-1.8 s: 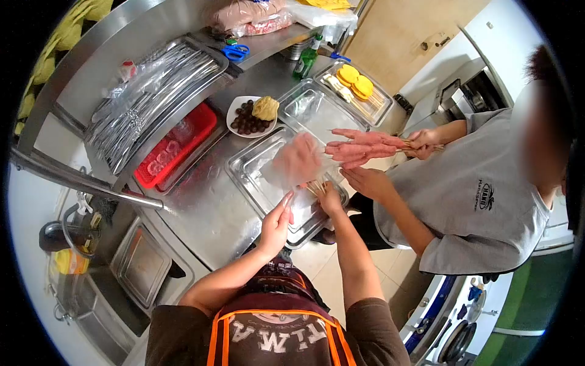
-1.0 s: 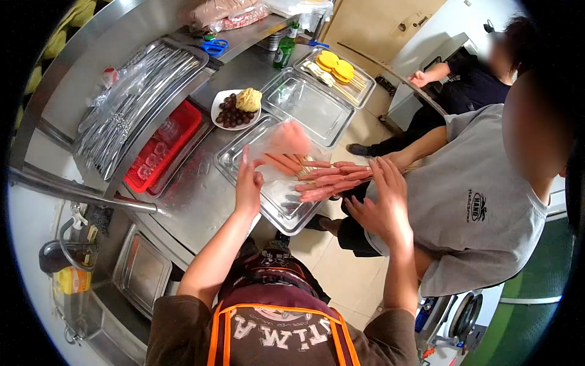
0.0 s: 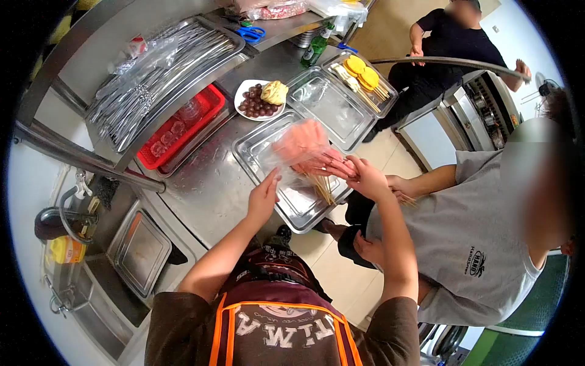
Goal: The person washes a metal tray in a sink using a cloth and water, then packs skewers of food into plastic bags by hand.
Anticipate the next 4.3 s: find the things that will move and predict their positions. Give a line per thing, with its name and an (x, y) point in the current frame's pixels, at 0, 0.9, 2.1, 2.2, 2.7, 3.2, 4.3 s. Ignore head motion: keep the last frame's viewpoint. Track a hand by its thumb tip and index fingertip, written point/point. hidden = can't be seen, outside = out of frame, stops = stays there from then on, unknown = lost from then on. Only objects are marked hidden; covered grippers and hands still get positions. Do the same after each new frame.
left hand: (277, 177)/(280, 166) (265, 170)/(266, 159) (265, 187)/(268, 179) (266, 185)/(269, 177) (267, 183)/(270, 177) (269, 184)/(273, 182) (264, 176)/(266, 167)
right hand: (348, 182)/(346, 160) (315, 171)/(317, 153) (326, 204)/(332, 181) (326, 203)/(332, 185) (327, 201)/(328, 193) (323, 203)/(326, 196) (313, 202)/(315, 196)

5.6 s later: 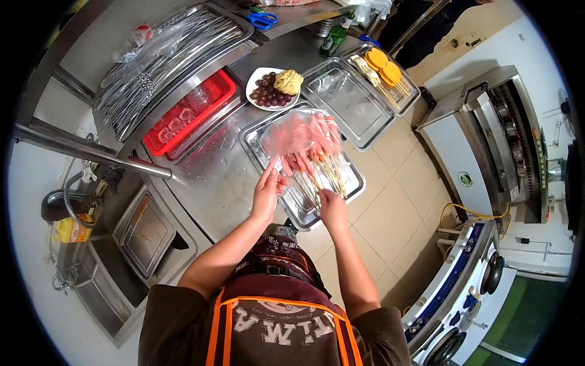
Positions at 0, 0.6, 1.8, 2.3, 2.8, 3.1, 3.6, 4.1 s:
clear plastic bag: (301, 140) (305, 146) (320, 145) (317, 142) (316, 140) (323, 143) (335, 151) (310, 147)
bunch of pink sausage skewers: (307, 151) (307, 155) (322, 155) (319, 152) (318, 150) (322, 153) (332, 159) (310, 158)
left hand: (275, 171)/(278, 159) (298, 192)/(285, 163) (326, 182)/(329, 173) (315, 174)/(317, 169) (317, 176)/(318, 173) (313, 168)/(318, 162) (314, 174)/(317, 172) (279, 169)/(279, 172)
right hand: (321, 193)/(320, 194) (351, 170)/(348, 167) (317, 184)/(311, 173) (319, 173)/(315, 182) (321, 179)/(316, 179) (322, 176)/(319, 167) (327, 184)/(332, 181) (332, 185)/(336, 189)

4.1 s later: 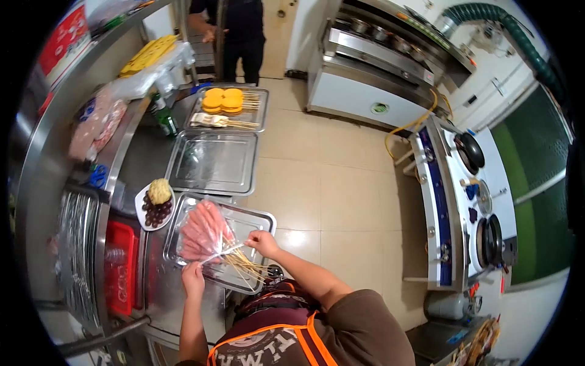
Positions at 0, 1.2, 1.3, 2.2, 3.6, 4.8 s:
clear plastic bag: (205, 232) (208, 228) (209, 227) (200, 229) (212, 232) (454, 355)
bunch of pink sausage skewers: (211, 240) (211, 234) (212, 234) (206, 234) (218, 238) (451, 355)
left hand: (198, 267)/(200, 268) (196, 250)/(204, 244) (194, 250)/(199, 240) (215, 247)/(215, 244) (247, 297)/(250, 297) (419, 284)/(418, 283)
right hand: (245, 243)/(252, 243) (216, 247)/(219, 253) (216, 247)/(219, 253) (227, 247)/(221, 241) (248, 276)/(248, 270) (438, 353)/(438, 353)

